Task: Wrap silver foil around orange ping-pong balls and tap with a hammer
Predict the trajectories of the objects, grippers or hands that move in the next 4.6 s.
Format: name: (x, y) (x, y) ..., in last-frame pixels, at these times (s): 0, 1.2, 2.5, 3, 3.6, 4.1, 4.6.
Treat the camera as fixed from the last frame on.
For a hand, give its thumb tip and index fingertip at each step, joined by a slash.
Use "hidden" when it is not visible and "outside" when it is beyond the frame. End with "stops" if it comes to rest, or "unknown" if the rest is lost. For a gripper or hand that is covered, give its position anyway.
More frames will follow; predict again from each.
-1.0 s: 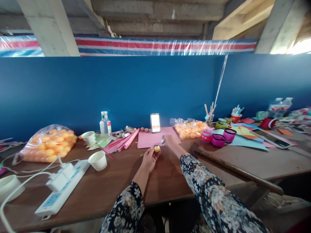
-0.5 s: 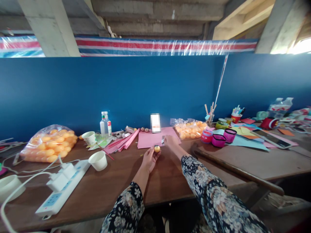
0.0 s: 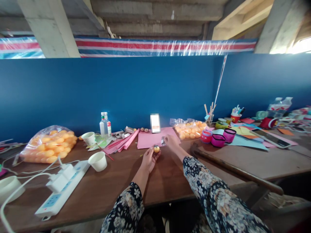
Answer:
right hand: (166, 139)/(165, 139) (162, 149)/(162, 150) stops

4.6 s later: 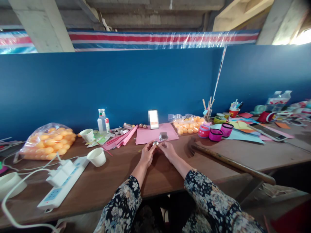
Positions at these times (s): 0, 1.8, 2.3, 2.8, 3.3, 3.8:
claw hammer with wooden handle: (226, 160) (216, 162) (181, 165) (178, 166) stops
right hand: (158, 145)/(159, 147) (202, 155)/(199, 151) (173, 156)/(173, 157) (170, 157)/(170, 158) stops

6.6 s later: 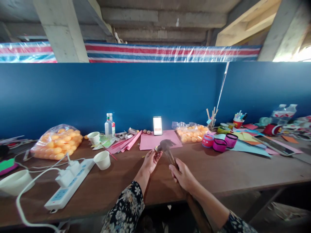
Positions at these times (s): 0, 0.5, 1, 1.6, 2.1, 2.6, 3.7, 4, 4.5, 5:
claw hammer with wooden handle: (179, 174) (181, 173) (180, 174) (181, 173) (196, 170) (221, 171) (221, 168) stops
left hand: (156, 150)/(157, 149) (155, 149)/(157, 149) (159, 152)/(155, 145) (162, 154)/(159, 146) (159, 152)/(156, 146) (160, 152)/(158, 147) (160, 152)/(158, 146) (160, 152)/(158, 147) (160, 151)/(158, 146) (157, 150)/(155, 145)
right hand: (172, 165)/(172, 167) (173, 164)/(172, 164) (173, 166)/(172, 166) (173, 166)/(172, 165) (188, 164)/(186, 160) (204, 163)/(202, 158) (171, 145)/(171, 146) (170, 144)/(170, 144) (169, 142)/(169, 142) (167, 147)/(166, 149)

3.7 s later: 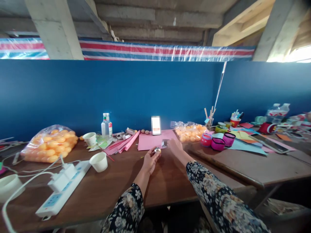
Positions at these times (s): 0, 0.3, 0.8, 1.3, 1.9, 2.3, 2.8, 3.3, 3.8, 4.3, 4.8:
right hand: (170, 145)/(169, 146) (169, 143)/(169, 144) (168, 141)/(168, 142) (166, 147)/(165, 149) (165, 150)/(163, 150) (164, 150)/(163, 150) (162, 151)/(160, 151) stops

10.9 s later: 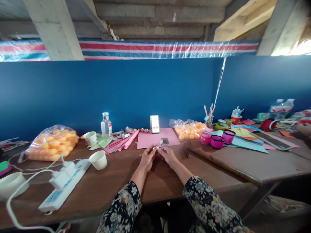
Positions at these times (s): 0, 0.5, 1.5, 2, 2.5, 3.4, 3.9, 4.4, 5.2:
right hand: (159, 149)/(159, 152) (158, 150)/(159, 152) (159, 149)/(158, 147) (159, 148)/(159, 146) (159, 149)/(157, 146) (159, 149)/(158, 146) (160, 149)/(159, 147) stops

